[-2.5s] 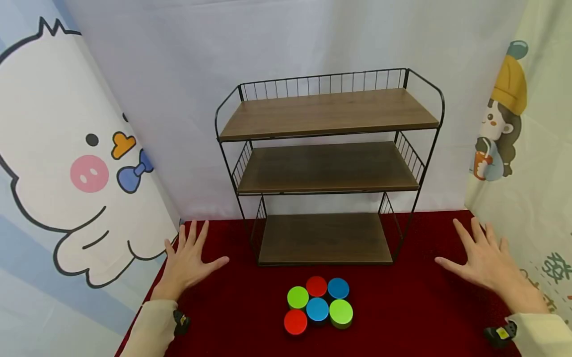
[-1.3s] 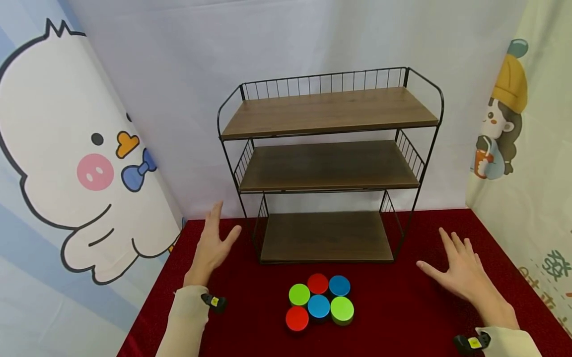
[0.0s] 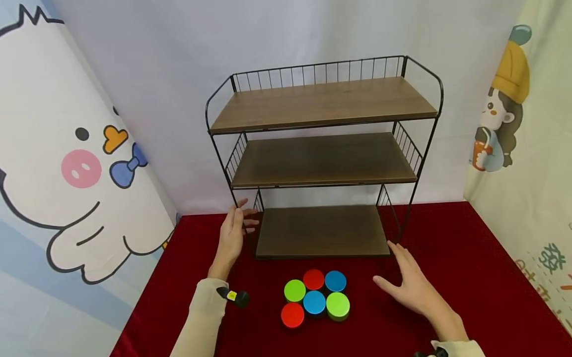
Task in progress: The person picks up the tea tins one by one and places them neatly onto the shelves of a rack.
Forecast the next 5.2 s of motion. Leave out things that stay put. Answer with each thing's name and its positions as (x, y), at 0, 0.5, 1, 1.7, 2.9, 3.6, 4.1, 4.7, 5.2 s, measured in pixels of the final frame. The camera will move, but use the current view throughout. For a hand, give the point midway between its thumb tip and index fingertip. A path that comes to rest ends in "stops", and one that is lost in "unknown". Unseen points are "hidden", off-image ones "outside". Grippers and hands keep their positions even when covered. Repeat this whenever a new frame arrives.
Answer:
right hand: (373, 254) (364, 258) (346, 258) (339, 269) (332, 274) (329, 275) (329, 275) (329, 272) (330, 269)

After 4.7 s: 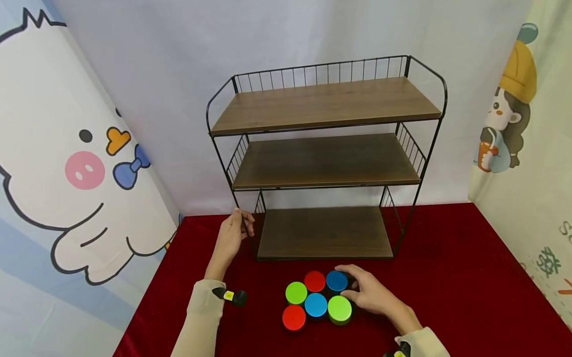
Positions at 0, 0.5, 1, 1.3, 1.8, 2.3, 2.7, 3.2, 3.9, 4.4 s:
blue round tea tin: (337, 283) (338, 279) (340, 267) (339, 260) (339, 246) (341, 228) (347, 210) (370, 166) (392, 124) (401, 107)
right hand: (331, 274) (332, 271) (334, 261) (333, 255) (334, 243) (337, 227) (343, 210) (365, 170) (387, 130) (394, 114)

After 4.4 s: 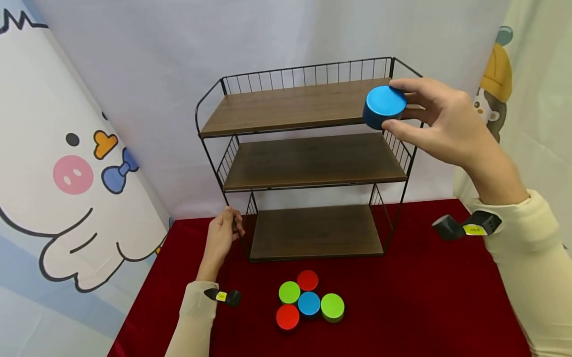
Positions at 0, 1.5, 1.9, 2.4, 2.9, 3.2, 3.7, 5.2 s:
blue round tea tin: (384, 107) (380, 95) stops
right hand: (379, 114) (372, 96) (374, 95) (373, 97) (383, 95) (388, 101) (393, 121) (354, 231)

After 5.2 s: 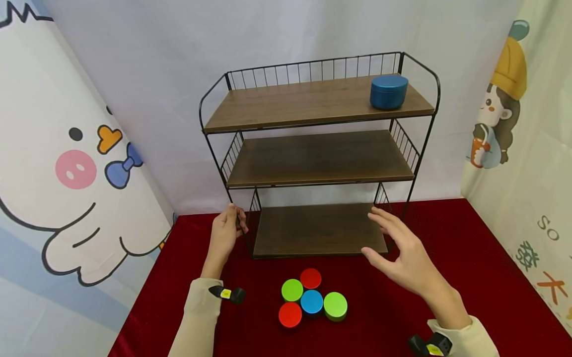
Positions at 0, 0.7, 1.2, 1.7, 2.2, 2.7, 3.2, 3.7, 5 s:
right hand: (359, 230) (346, 258) (343, 264) (339, 272) (338, 279) (335, 285) (330, 290) (329, 294) (327, 297)

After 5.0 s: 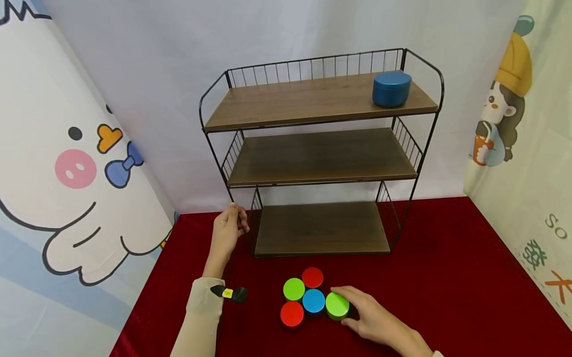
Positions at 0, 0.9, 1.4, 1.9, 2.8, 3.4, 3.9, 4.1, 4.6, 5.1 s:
green round tea tin: (337, 305) (340, 301) (344, 289) (346, 281) (340, 266) (339, 253) (337, 238) (333, 232) (328, 220) (319, 208)
right hand: (329, 297) (332, 293) (335, 282) (337, 274) (333, 262) (331, 250) (328, 237) (325, 231) (320, 220) (314, 208)

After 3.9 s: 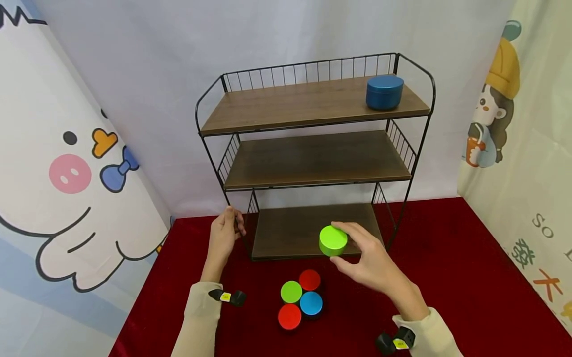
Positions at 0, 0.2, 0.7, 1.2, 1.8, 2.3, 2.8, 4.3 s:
green round tea tin: (333, 240) (330, 234) (324, 222) (315, 210) (295, 188) (278, 169) (261, 131) (252, 95)
right hand: (325, 239) (322, 233) (317, 222) (310, 210) (292, 189) (276, 171) (259, 136) (250, 105)

